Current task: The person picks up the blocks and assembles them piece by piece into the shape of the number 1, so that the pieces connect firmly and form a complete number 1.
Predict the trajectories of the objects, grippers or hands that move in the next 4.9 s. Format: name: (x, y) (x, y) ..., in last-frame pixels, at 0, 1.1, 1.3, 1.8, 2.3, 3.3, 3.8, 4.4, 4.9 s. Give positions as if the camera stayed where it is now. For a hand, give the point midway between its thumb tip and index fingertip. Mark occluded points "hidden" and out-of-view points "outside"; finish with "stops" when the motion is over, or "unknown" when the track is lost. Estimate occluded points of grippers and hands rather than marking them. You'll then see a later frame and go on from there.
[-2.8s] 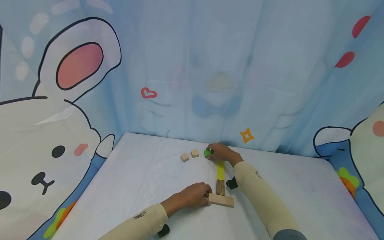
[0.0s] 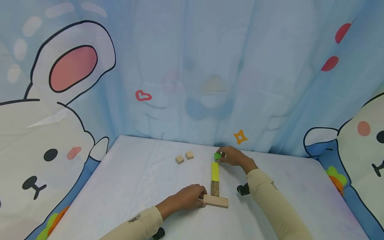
left hand: (216, 197) (216, 197) (216, 197) (216, 197) (213, 194) (200, 157) stops

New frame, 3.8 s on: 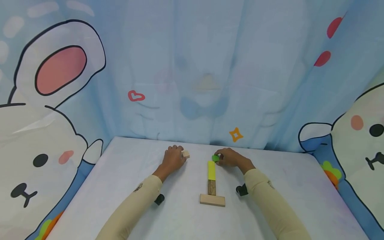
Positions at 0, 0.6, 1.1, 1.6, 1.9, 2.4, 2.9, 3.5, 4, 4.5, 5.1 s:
small plain wooden cube: (185, 154) (186, 154) (186, 155) (186, 154) (186, 155) (187, 155) (188, 155) (190, 156) (191, 157) (193, 158) (195, 157)
left hand: (195, 152) (195, 153) (195, 155) (195, 155) (195, 155) (195, 155) (197, 156) (199, 157) (200, 157) (202, 157) (203, 156)

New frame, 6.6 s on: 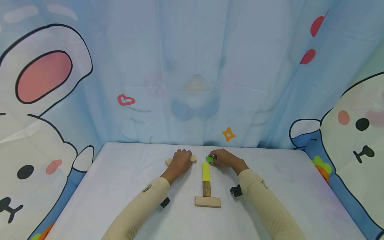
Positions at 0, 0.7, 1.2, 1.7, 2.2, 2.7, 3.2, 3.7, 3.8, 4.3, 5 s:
small plain wooden cube: (193, 159) (197, 159) (198, 159) (200, 158) stops
left hand: (202, 157) (205, 156) (207, 156) (209, 156) (210, 155) (211, 156) (211, 157) (211, 157) (212, 157) (211, 156) (203, 159)

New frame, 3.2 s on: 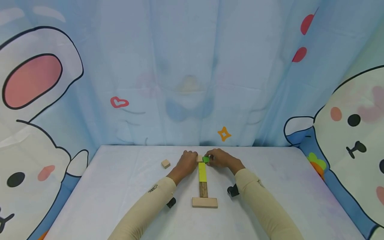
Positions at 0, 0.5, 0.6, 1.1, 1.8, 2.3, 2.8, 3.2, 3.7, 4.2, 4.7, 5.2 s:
left hand: (207, 157) (208, 157) (208, 157) (207, 156) (199, 160) (192, 158) (186, 158) (181, 160) (177, 161) stops

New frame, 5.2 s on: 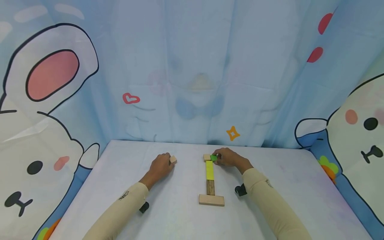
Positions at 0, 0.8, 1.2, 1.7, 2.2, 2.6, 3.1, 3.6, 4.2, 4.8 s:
small plain wooden cube: (173, 160) (174, 160) (177, 160) (180, 158) (184, 158) (188, 158) (192, 157) (195, 159) (197, 158) (199, 159)
left hand: (183, 160) (184, 159) (187, 159) (190, 158) (194, 157) (197, 158) (202, 158) (204, 159) (207, 158) (208, 159)

